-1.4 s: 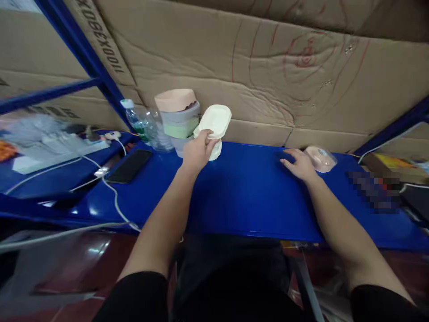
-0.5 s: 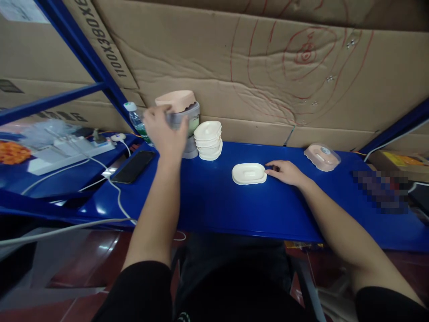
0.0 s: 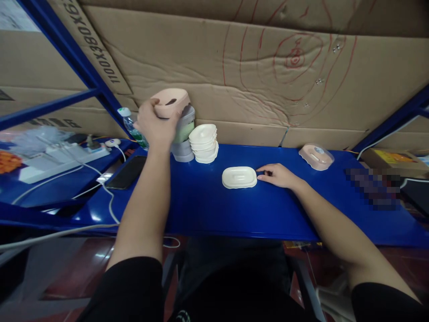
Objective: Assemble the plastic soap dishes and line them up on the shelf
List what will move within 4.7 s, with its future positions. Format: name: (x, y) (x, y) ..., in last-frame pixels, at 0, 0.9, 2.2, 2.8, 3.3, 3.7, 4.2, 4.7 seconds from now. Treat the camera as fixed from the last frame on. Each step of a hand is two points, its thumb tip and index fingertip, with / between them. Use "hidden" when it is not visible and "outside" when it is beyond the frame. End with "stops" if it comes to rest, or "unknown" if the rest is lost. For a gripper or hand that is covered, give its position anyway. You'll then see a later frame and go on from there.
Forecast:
pink soap dish tray: (170, 101) (244, 171) (239, 176) stops
clear lid with sticker: hidden hidden hidden hidden hidden hidden (192, 114) (243, 159)
left hand: (179, 109)/(161, 100) (235, 186)/(233, 171) (213, 153)/(213, 142) (155, 111)/(148, 118) (150, 107)/(148, 113) unknown
right hand: (256, 178)/(255, 173) (256, 186)/(252, 160) (253, 185)/(249, 165) (253, 184)/(248, 164) (254, 184)/(249, 165) (254, 184)/(248, 165) (252, 180)/(255, 150) (248, 180)/(256, 148)

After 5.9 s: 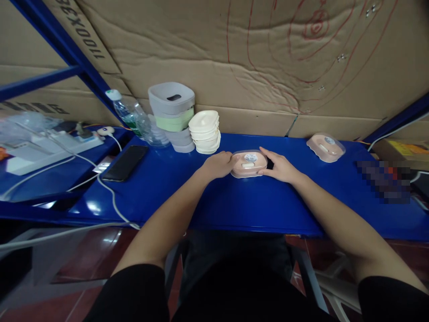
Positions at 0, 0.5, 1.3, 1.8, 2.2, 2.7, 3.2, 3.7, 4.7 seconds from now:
pink soap dish tray: (249, 166) (249, 166) (304, 144) (315, 143) (323, 143) (328, 149) stops
clear lid with sticker: (249, 161) (250, 162) (305, 141) (316, 140) (325, 140) (330, 144) stops
cream soap dish base: (204, 121) (204, 121) (204, 121) (204, 121) (204, 121) (206, 120) (205, 121) (223, 114) (246, 173)
pink soap dish with clear lid: (326, 147) (326, 147) (326, 147) (326, 147) (352, 150) stops
left hand: (238, 155)/(233, 165) (241, 158)/(234, 165) (245, 167)/(237, 157) (245, 173)/(237, 160) (245, 174)/(238, 160) (214, 133)/(207, 123) (208, 132)/(203, 125) (221, 135)/(219, 128) (189, 120)/(167, 98)
right hand: (258, 174)/(257, 147) (258, 178)/(258, 146) (297, 149)/(300, 140) (304, 148)/(312, 136) (315, 146)/(320, 137) (280, 150)/(282, 139) (278, 153)/(280, 142) (278, 153)/(281, 141) (267, 165)/(257, 163)

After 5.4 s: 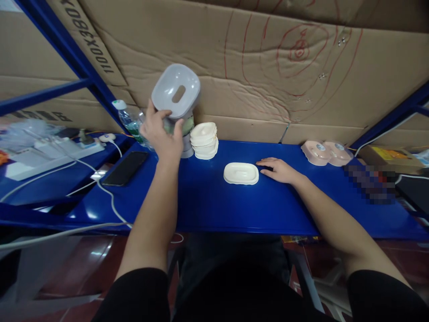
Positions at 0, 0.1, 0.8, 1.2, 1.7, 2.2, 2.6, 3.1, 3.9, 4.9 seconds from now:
grey soap dish tray: (176, 91) (200, 99) (246, 165) (243, 170) stops
clear lid with sticker: hidden hidden hidden hidden hidden hidden hidden (145, 125) hidden (245, 160)
left hand: (184, 124)/(173, 114) (198, 130)/(192, 119) (229, 175)/(230, 166) (229, 180)/(233, 164) (229, 181)/(234, 165) (159, 119)/(135, 105) (170, 132)/(150, 114) (163, 129)/(153, 123) unknown
right hand: (260, 171)/(254, 164) (261, 167)/(256, 157) (257, 179)/(255, 152) (253, 185)/(249, 159) (253, 183)/(248, 159) (253, 183)/(249, 158) (253, 182)/(248, 158) (253, 182)/(249, 158) (255, 175)/(254, 149) (253, 173)/(256, 152)

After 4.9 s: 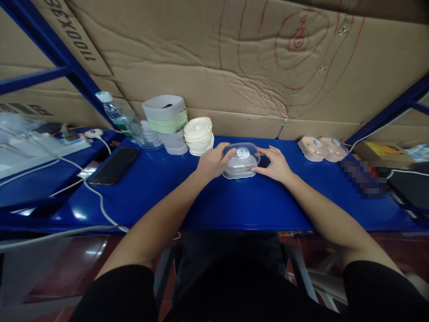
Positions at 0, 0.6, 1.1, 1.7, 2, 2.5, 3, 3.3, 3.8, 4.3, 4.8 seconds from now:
grey soap dish tray: (239, 169) (240, 168) (241, 167) (277, 146) (284, 146) (288, 145) (294, 149) stops
clear lid with sticker: (241, 157) (241, 162) (242, 162) (278, 141) (284, 142) (289, 140) (295, 144) stops
cream soap dish base: (198, 126) (198, 126) (198, 126) (198, 126) (198, 126) (198, 126) (199, 126) (199, 125) (244, 162) (240, 179) (240, 179)
left hand: (233, 149)/(230, 146) (232, 153)/(228, 158) (234, 155)/(228, 160) (236, 158)/(227, 155) (236, 161)/(228, 156) (230, 153)/(226, 145) (202, 137)/(197, 130) (202, 136)/(199, 130) (236, 176)/(235, 170) (194, 123)/(187, 123) (171, 117)/(155, 112)
right hand: (249, 170)/(253, 148) (251, 175)/(252, 160) (250, 178)/(247, 150) (269, 152)/(276, 142) (278, 149)/(285, 144) (273, 151)/(278, 142) (257, 166)/(256, 156) (257, 166)/(256, 157) (266, 155)/(266, 138) (259, 161)/(256, 152) (257, 180)/(252, 159)

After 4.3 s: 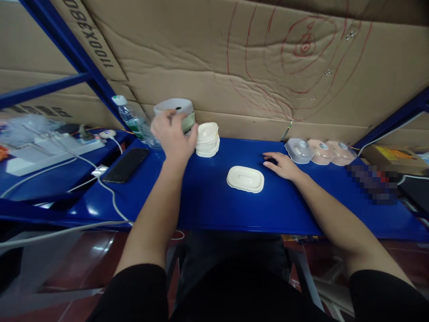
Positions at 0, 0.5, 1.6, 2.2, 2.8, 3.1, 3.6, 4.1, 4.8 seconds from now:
grey soap dish tray: (174, 107) (173, 103) (244, 170) stops
clear lid with sticker: hidden hidden hidden hidden hidden (141, 118) (144, 111) (192, 130) (250, 152)
left hand: (202, 126)/(196, 125) (180, 119)/(166, 115) (231, 183)/(237, 163) (223, 153)/(220, 142) (161, 135)/(150, 123) (161, 131)/(151, 124) (159, 129)/(149, 122) unknown
right hand: (264, 164)/(261, 155) (262, 182)/(257, 162) (262, 172)/(251, 161) (256, 181)/(251, 157) (256, 179)/(251, 158) (256, 179)/(251, 158) (256, 179)/(251, 158) (257, 177)/(253, 154) (259, 165)/(267, 139)

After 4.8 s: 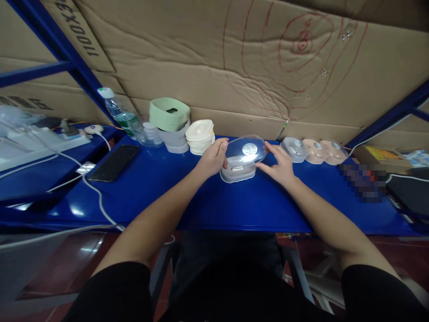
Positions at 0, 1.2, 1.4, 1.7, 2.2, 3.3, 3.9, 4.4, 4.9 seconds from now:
grey soap dish tray: (238, 172) (239, 171) (239, 171) (240, 171) (262, 152) (271, 150) (275, 150) stops
clear lid with sticker: (245, 151) (239, 165) (239, 165) (241, 165) (263, 147) (272, 145) (276, 145) stops
cream soap dish base: (200, 130) (200, 130) (200, 130) (200, 130) (200, 130) (225, 128) (235, 165) stops
green soap dish tray: (170, 113) (170, 113) (170, 113) (170, 113) (170, 113) (170, 113) (170, 113) (171, 113) (170, 101)
left hand: (227, 141)/(231, 145) (231, 155)/(223, 166) (230, 157)/(223, 165) (232, 156)/(226, 162) (230, 153)/(224, 146) (219, 147)/(219, 141) (226, 161)/(224, 158) (187, 119)/(167, 109) (178, 120)/(160, 110)
right hand: (255, 164)/(263, 138) (248, 177)/(249, 161) (248, 178)/(250, 162) (247, 180)/(245, 157) (259, 159)/(261, 149) (261, 156)/(266, 138) (251, 177)/(245, 164) stops

